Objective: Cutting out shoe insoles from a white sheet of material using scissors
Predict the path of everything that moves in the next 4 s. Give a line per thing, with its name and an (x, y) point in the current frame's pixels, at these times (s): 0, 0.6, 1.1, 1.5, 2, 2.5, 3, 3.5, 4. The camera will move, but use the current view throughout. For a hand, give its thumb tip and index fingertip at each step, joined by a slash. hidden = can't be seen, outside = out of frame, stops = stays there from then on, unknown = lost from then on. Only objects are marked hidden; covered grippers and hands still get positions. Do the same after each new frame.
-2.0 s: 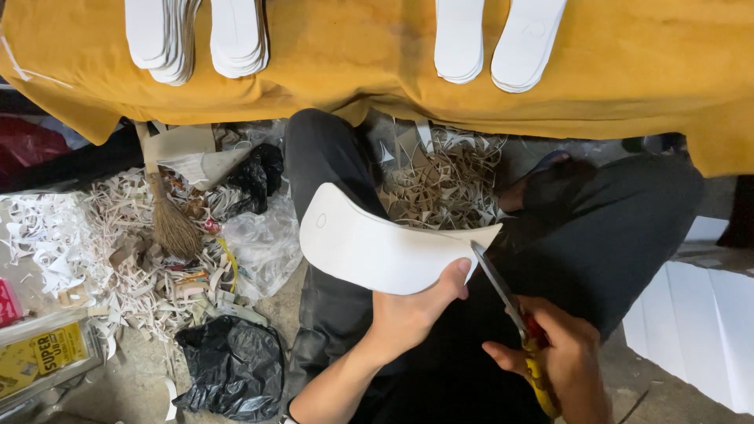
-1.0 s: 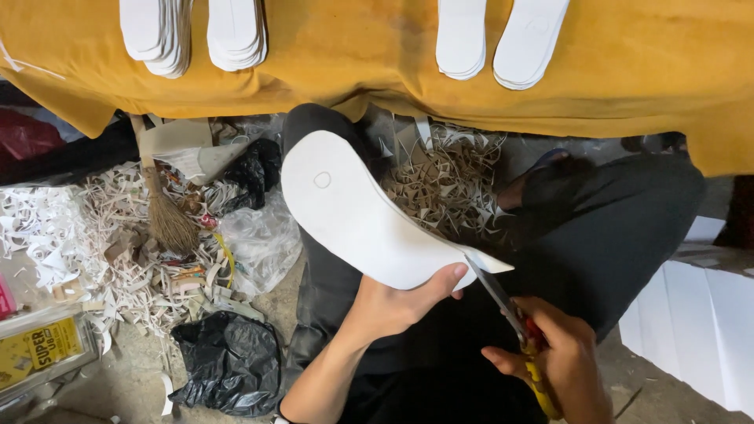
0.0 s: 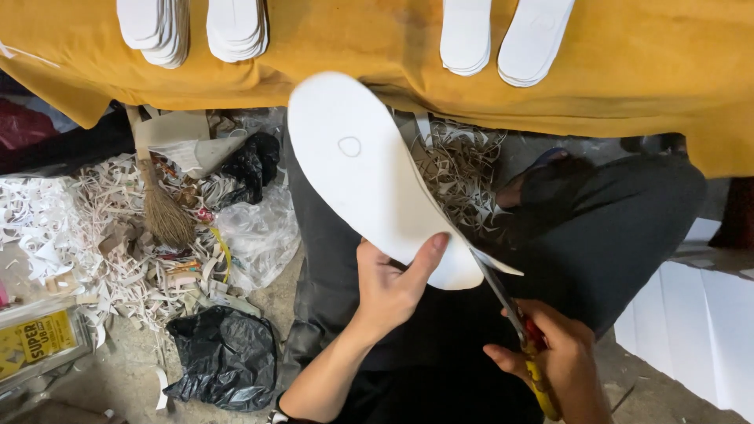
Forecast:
scissors with yellow and red handles: (521, 329) (523, 328) (519, 327) (518, 323) (509, 328) (498, 332) (502, 333) (501, 335) (499, 339)
white insole marked with a circle: (377, 188) (379, 184) (393, 194) (408, 196) (402, 188) (380, 187) (386, 191) (385, 194) (400, 200)
left hand: (440, 239)/(440, 235) (442, 244)/(441, 244) (447, 246)/(447, 246) (459, 252)/(458, 263) (437, 237)/(425, 273) (436, 248)/(426, 276) (437, 244)/(430, 274) (440, 244)/(430, 280) (445, 247)/(435, 283)
right hand: (487, 347)/(510, 312) (484, 343)/(514, 310) (483, 342)/(511, 303) (481, 341)/(511, 307) (475, 356)/(494, 310) (469, 368)/(480, 315) (465, 360)/(490, 320) (461, 361)/(493, 314) (459, 358)/(486, 312)

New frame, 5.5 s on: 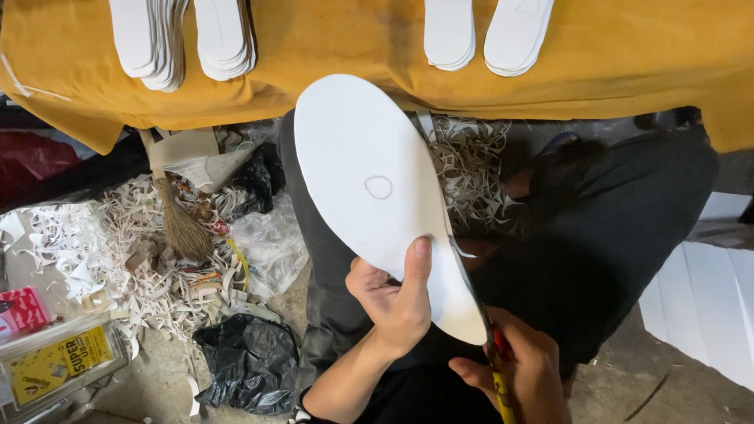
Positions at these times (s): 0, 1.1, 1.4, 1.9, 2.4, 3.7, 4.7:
scissors with yellow and red handles: (492, 342) (494, 371) (498, 374) (492, 373) (490, 376) (495, 368) (501, 322)
white insole marked with a circle: (386, 210) (405, 218) (415, 223) (407, 226) (409, 234) (421, 234) (435, 238)
left hand: (421, 242)/(407, 286) (439, 251)/(417, 298) (447, 256)/(426, 299) (427, 233)/(411, 269) (429, 239)/(428, 249) (443, 239)/(446, 246) (455, 249)/(459, 235)
right hand: (452, 362)/(468, 318) (452, 358)/(463, 326) (453, 351)/(463, 320) (448, 356)/(464, 336) (445, 357)/(457, 322) (456, 359)/(462, 316) (463, 349)/(478, 324)

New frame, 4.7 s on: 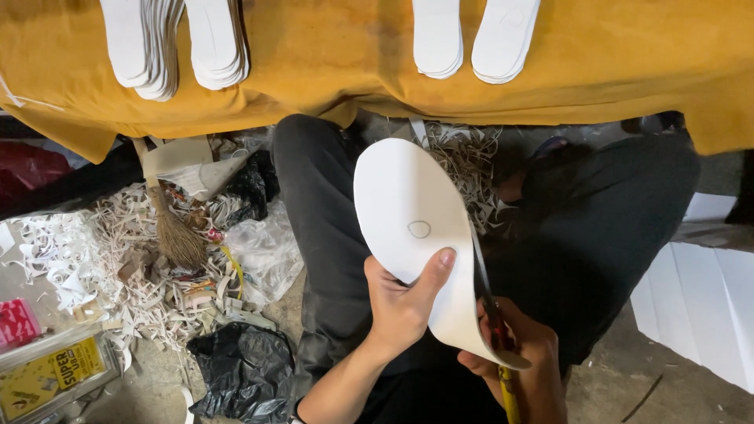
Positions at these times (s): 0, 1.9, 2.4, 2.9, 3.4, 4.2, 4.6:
scissors with yellow and red handles: (494, 324) (473, 210) (466, 210) (468, 204) (499, 208) (543, 267) (491, 303)
white insole marked with a circle: (426, 241) outside outside outside stops
white sheet with traced insole outline: hidden outside outside outside outside (457, 243) (433, 283)
left hand: (447, 252)/(450, 238) outside outside unknown
right hand: (457, 351)/(472, 326) outside outside (586, 207)/(563, 192) (501, 212)/(482, 208) (506, 288)/(508, 240) (459, 315)/(460, 286)

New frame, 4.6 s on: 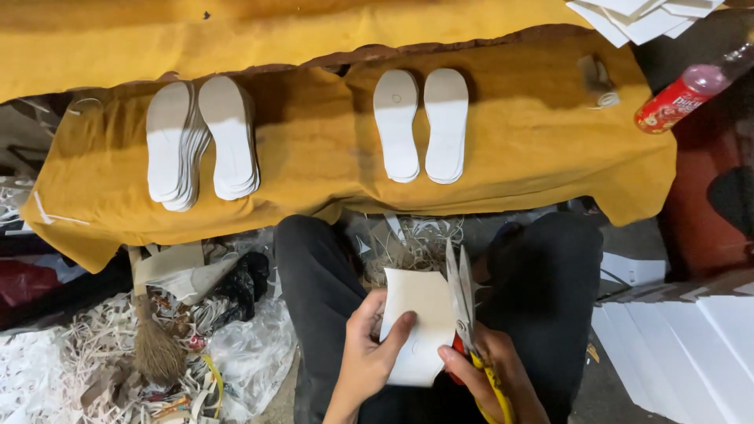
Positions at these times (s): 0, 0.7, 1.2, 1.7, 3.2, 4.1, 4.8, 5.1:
scissors with yellow and red handles: (467, 336) (495, 295) (453, 326) (459, 356) (452, 361) (456, 363) stops
white sheet with traced insole outline: (418, 324) (396, 322) (373, 352) (355, 339) (353, 333) stops
left hand: (409, 310)/(411, 298) (398, 384)/(416, 371) (424, 324)/(417, 324) (403, 324)/(432, 332) (396, 318)/(425, 337) (397, 309)/(422, 334) (398, 303)/(422, 330) (405, 308)/(425, 334)
right hand: (442, 347)/(441, 328) (457, 297)/(463, 279) (418, 339)/(435, 344) (443, 377)/(443, 361) (427, 389)/(436, 347) (426, 404)/(441, 353) (435, 399)/(451, 355) (431, 400)/(448, 357)

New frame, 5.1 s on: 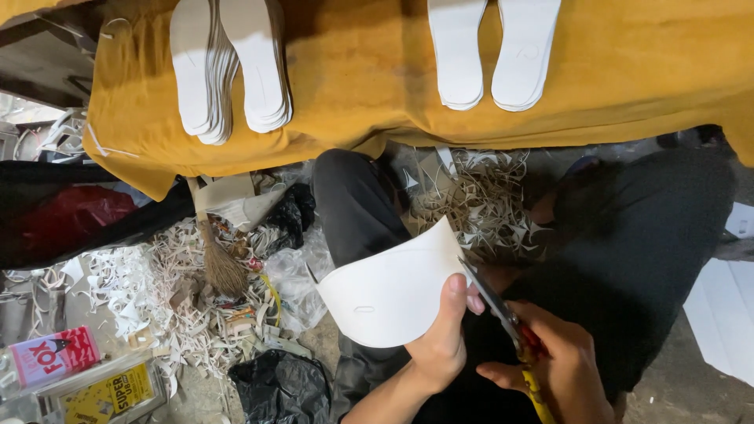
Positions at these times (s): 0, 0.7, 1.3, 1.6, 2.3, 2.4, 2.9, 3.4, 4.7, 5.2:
scissors with yellow and red handles: (514, 332) (515, 337) (517, 336) (523, 338) (528, 342) (529, 341) (528, 341) (529, 342) (530, 346) (530, 338)
white sheet with traced insole outline: (391, 290) (383, 286) (388, 284) (393, 270) (385, 259) (388, 257) (401, 243) (397, 240) (390, 221) (405, 219)
left hand: (456, 275)/(477, 305) (447, 272)/(467, 302) (453, 278)/(469, 300) (449, 280)/(450, 270) (453, 280)/(462, 293) (456, 281)/(462, 296) (443, 274)/(433, 245) (440, 267)/(432, 247) (441, 269)/(442, 264) (455, 276)/(452, 275)
right hand: (477, 364)/(501, 321) (481, 364)/(503, 315) (485, 366)/(503, 315) (492, 366)/(510, 327) (497, 369)/(514, 328) (496, 370)/(512, 323) (496, 365)/(513, 327) (496, 363)/(512, 322) (494, 368)/(515, 324) (495, 363)/(514, 329)

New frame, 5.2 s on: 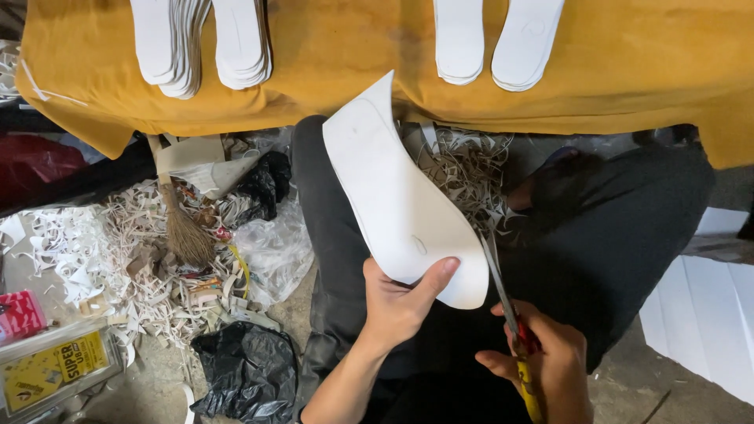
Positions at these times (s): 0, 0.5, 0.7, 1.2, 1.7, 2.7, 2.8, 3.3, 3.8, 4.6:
scissors with yellow and red handles: (512, 326) (517, 323) (496, 314) (519, 314) (497, 327) (496, 332) (497, 332) (501, 334) (499, 334) (506, 336)
white sheet with traced insole outline: (398, 198) (443, 221) (393, 194) (379, 189) (373, 195) (377, 199) (379, 199) (403, 209) (390, 208) (408, 211)
left hand: (449, 263)/(445, 261) (461, 281)/(459, 263) (432, 261)/(414, 231) (418, 244)/(359, 184) (425, 261)/(350, 202) (428, 261)/(354, 205) (430, 261)/(357, 204) (445, 270)/(379, 209) (437, 261)/(369, 207) (453, 273)/(389, 211)
right hand: (476, 350)/(497, 316) (481, 321)/(482, 312) (486, 328)/(465, 315) (483, 359)/(496, 304) (488, 374)/(480, 325) (478, 372)/(480, 322) (476, 369)/(482, 322) (477, 366)/(482, 320) (484, 373)/(478, 322) (487, 369)/(484, 327)

